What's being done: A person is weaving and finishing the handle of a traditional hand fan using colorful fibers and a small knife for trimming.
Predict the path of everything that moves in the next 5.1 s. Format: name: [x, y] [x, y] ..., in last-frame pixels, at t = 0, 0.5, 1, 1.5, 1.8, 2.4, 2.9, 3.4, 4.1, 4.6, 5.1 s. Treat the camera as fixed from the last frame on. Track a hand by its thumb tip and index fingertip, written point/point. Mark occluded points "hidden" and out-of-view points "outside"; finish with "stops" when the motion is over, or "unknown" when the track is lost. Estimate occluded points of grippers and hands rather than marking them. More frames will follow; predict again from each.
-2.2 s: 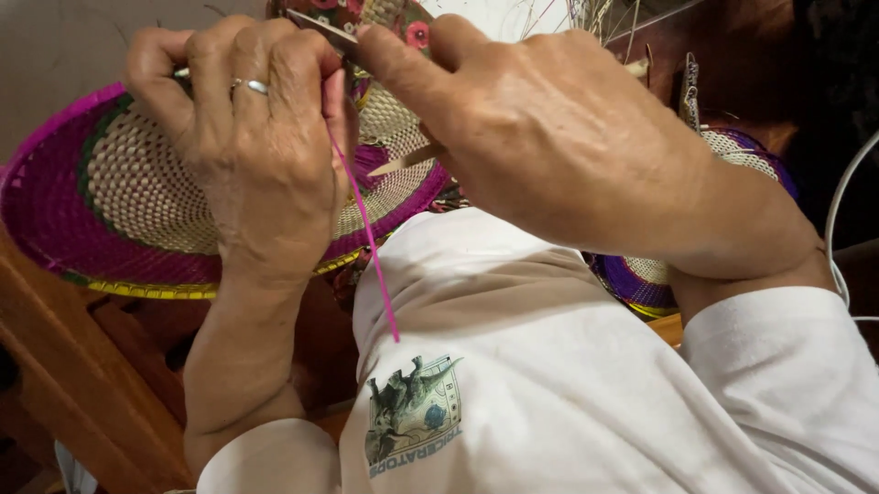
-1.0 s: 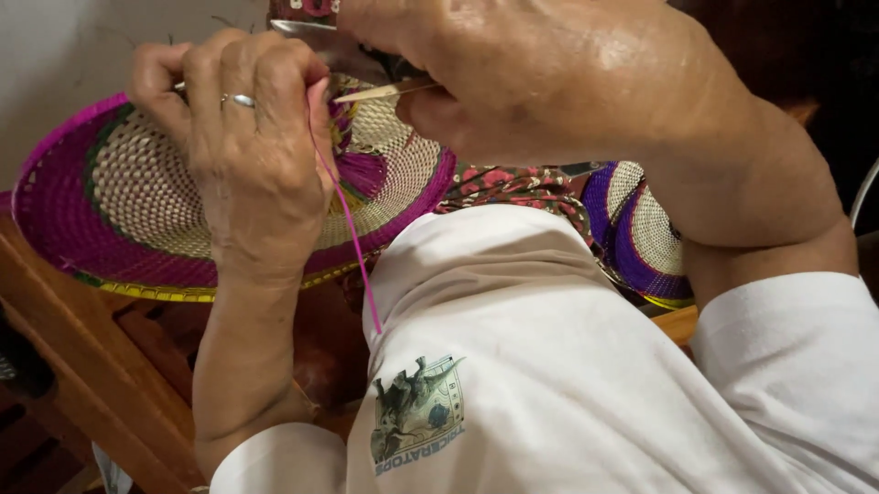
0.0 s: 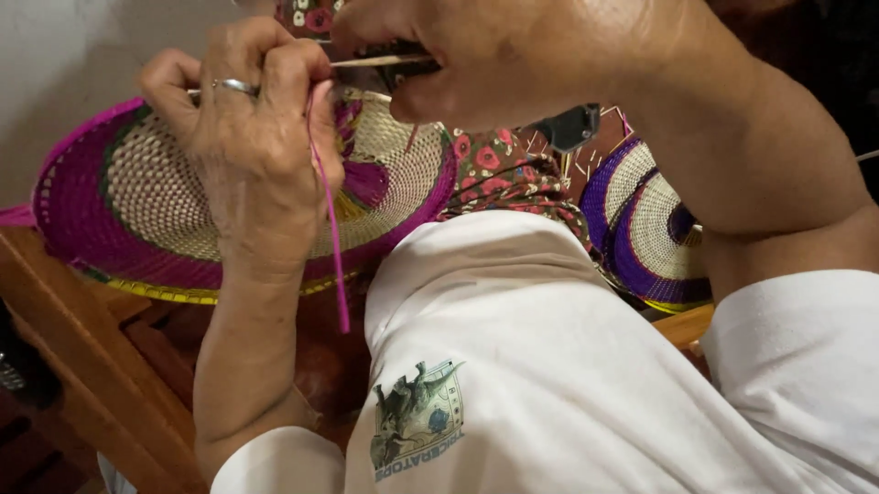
magenta and yellow woven hand fan: [247, 192] [260, 197] [248, 200] [249, 201] [253, 184] [218, 277] [226, 305] [226, 340] [374, 329] [380, 317] [391, 307]
small black-handled knife: [391, 63] [401, 77] [377, 79] outside outside [557, 116] [585, 123] hidden hidden [592, 138] [592, 138]
thin pink fiber strip: [332, 220] [304, 205] [314, 221] hidden hidden hidden hidden hidden hidden hidden hidden
pointed wooden weaving pick: [382, 60] [376, 70] [388, 60] hidden hidden hidden hidden hidden hidden [437, 196] [415, 193]
left hand: [313, 60]/[317, 71] [327, 61]/[318, 62] [324, 62]/[315, 75] [331, 81]/[278, 17] [227, 48]/[202, 38] [49, 136]/[83, 100] [119, 196]/[55, 106] [191, 189]/[113, 168] [363, 216]/[378, 204] [374, 192]/[363, 165] [388, 186]/[384, 164]
right hand: [394, 99]/[336, 63] [409, 114]/[353, 89] [411, 114]/[385, 98] [440, 2]/outside [543, 14]/outside [567, 134]/[571, 127] [582, 144]/[608, 140] [397, 150]/[360, 45] [375, 309]/[370, 288] [447, 194]/[452, 186] [444, 186]/[414, 170]

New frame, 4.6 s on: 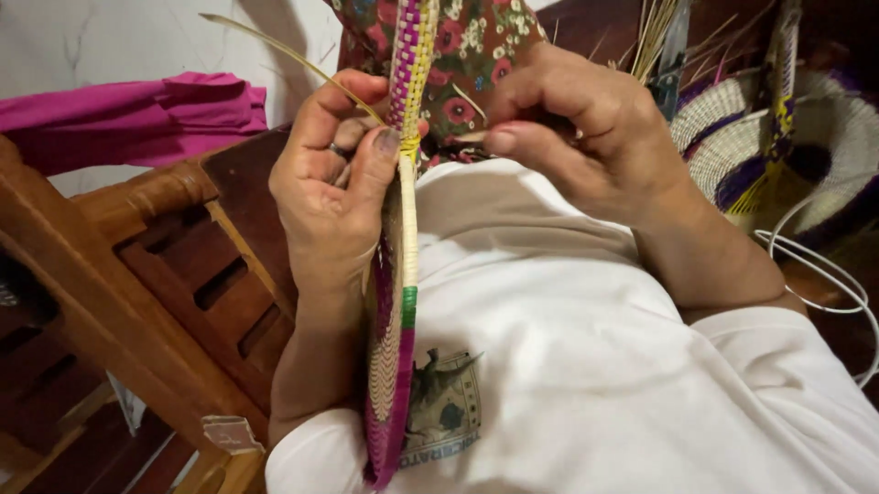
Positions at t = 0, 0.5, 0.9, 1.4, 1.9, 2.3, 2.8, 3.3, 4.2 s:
magenta and yellow woven hand fan: [393, 281] [407, 268] [415, 266] stops
pointed wooden weaving pick: [474, 137] [445, 130] [458, 120] [464, 122] [470, 123] [469, 126] [470, 122] [472, 119] hidden
left hand: [395, 126]/[383, 88] [412, 119]/[409, 88] [428, 104]/[430, 77] [447, 106]/[446, 79] stops
right hand: [488, 137]/[494, 126] [481, 123]/[446, 100] [486, 116]/[455, 95] [511, 115]/[478, 107] [496, 124]/[474, 102] [500, 118]/[476, 104] [511, 113]/[472, 100] [486, 125]/[475, 109] [493, 114]/[470, 105]

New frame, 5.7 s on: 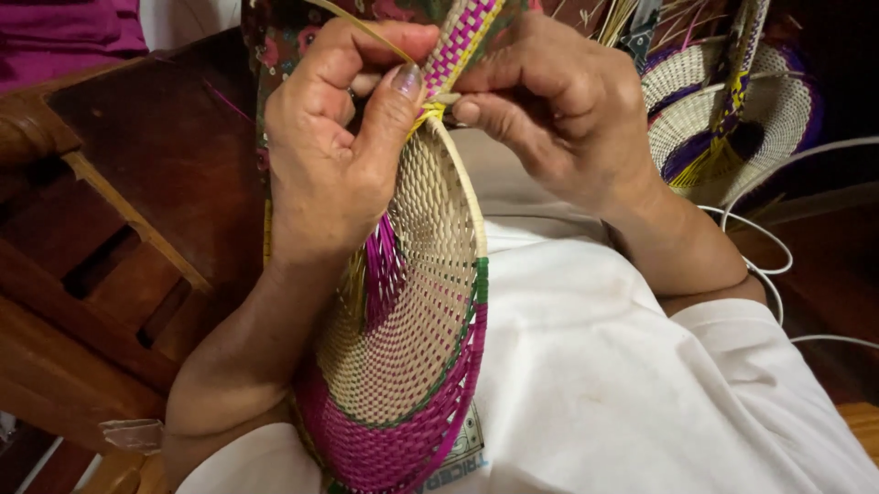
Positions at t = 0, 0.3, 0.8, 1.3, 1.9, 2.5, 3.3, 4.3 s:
pointed wooden weaving pick: [450, 99] [449, 95] [460, 89] [462, 86] [458, 90] [478, 72] [491, 65] [464, 94]
left hand: [415, 65]/[430, 37] [410, 65]/[424, 40] [412, 85]/[432, 67] [433, 85]/[417, 49] [426, 103]/[427, 78] [424, 92]/[424, 60] [402, 60]/[403, 63] [432, 80]/[420, 67]
right hand: [458, 104]/[462, 82] [454, 99]/[458, 80] [470, 69]/[464, 61] [477, 88]/[459, 34] [468, 92]/[453, 41] [451, 100]/[438, 60] [456, 83]/[440, 66] [477, 95]/[474, 73]

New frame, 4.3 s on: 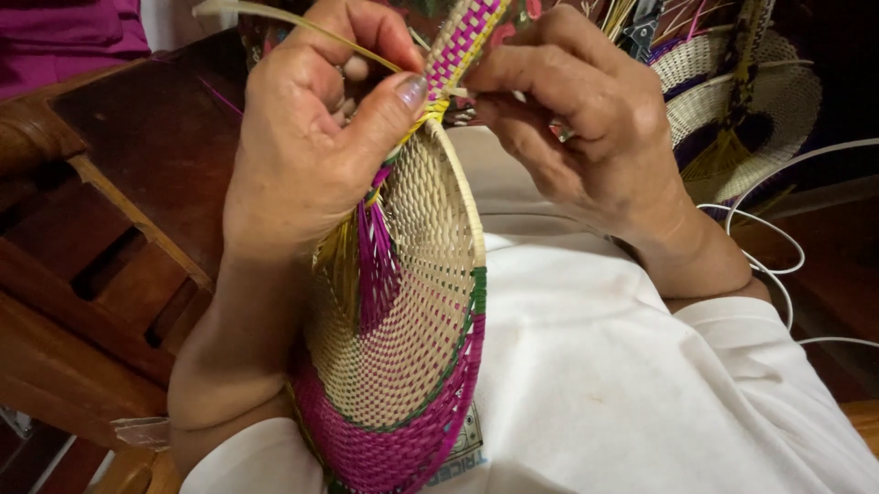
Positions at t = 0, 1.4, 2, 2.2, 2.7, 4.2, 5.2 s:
magenta and yellow woven hand fan: [393, 281] [392, 278] [396, 277] [395, 276] [397, 260] [264, 193] [128, 200]
pointed wooden weaving pick: [460, 92] hidden hidden hidden hidden [441, 106] [636, 18]
left hand: [427, 77]/[415, 64] [431, 81]/[420, 68] [426, 86]/[446, 52] [438, 88]/[455, 69] [440, 78]/[456, 56] outside unknown
right hand: [474, 93]/[471, 70] [481, 107]/[467, 71] [482, 110]/[459, 70] [495, 111]/[467, 75] [501, 92]/[477, 56] [473, 123]/[424, 84] [675, 8]/outside

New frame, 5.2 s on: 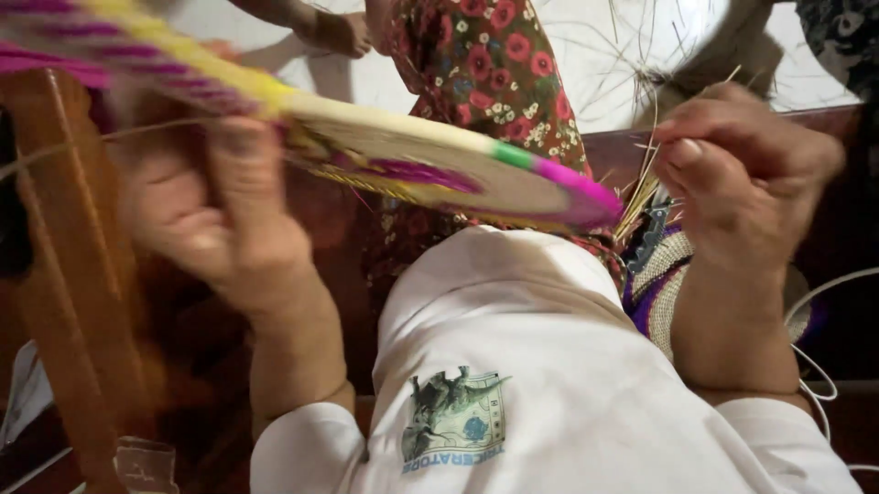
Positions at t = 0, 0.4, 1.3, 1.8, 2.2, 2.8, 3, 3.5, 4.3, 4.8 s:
magenta and yellow woven hand fan: [398, 165] [463, 191] [344, 145] [455, 96] stops
small black-handled knife: [654, 231] [654, 231] [654, 231] [654, 231] [654, 231] [654, 231] [718, 203] [704, 137] [584, 216] [582, 228]
pointed wooden weaving pick: [648, 143] [652, 210] [668, 174] [657, 171] [620, 162] [573, 73] [585, 79] [542, 133] [599, 186] [603, 191]
left hand: [239, 119]/[219, 77] [369, 147]/[353, 143] [472, 168]/[487, 147] [602, 140]/[641, 117] [626, 140]/[637, 136] [581, 31]/[595, 27] [592, 42]/[603, 38] [556, 91]/[570, 75] [573, 203]/[588, 173] [579, 219]/[589, 191]
right hand: [665, 138]/[663, 123] [680, 197]/[667, 188] [781, 143]/[782, 169] [713, 133]/[709, 132] [704, 136]/[680, 165] [651, 211]/[677, 189] [703, 189]/[710, 144] [696, 159]/[685, 135] [615, 228]/[582, 165] [617, 240]/[591, 164]

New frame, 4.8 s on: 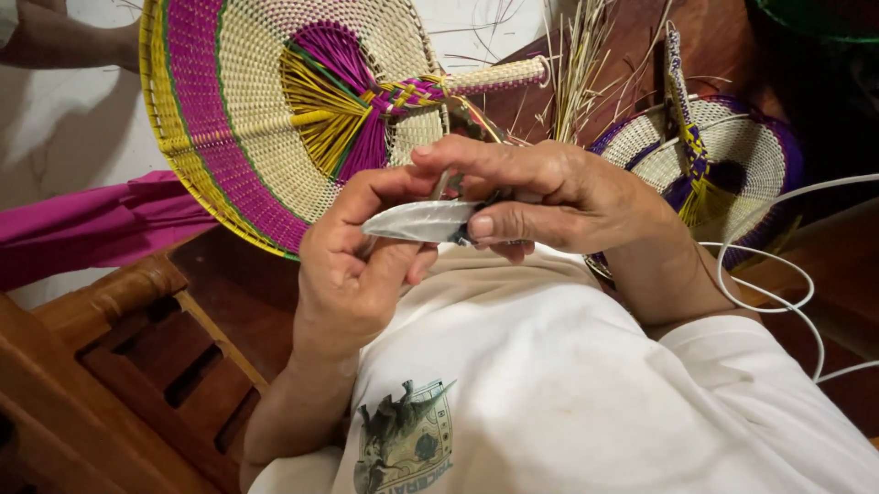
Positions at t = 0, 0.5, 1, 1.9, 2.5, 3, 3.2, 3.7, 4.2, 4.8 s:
small black-handled knife: [453, 221] [465, 236] [451, 235] [463, 234] [470, 210] [491, 211] [494, 210] [543, 187] [445, 230] [268, 366]
pointed wooden weaving pick: [439, 188] [457, 201] [451, 180] [472, 196] [473, 196] [486, 199] [489, 198] [440, 179] [391, 159] [392, 190]
left hand: [422, 231]/[428, 191] [454, 272]/[444, 203] [443, 251]/[445, 180] [461, 245]/[451, 201] [465, 224]/[464, 211] [476, 226]/[463, 198] [480, 227]/[462, 194] [419, 204]/[408, 178] [389, 191]/[395, 143] [423, 200]/[417, 135]
right hand: [478, 231]/[422, 158] [501, 242]/[439, 169] [488, 229]/[436, 143] [505, 226]/[481, 171] [504, 217]/[472, 159] [510, 215]/[469, 161] [517, 213]/[490, 171] [585, 181]/[567, 115] [518, 170]/[488, 84] [475, 194]/[436, 104]

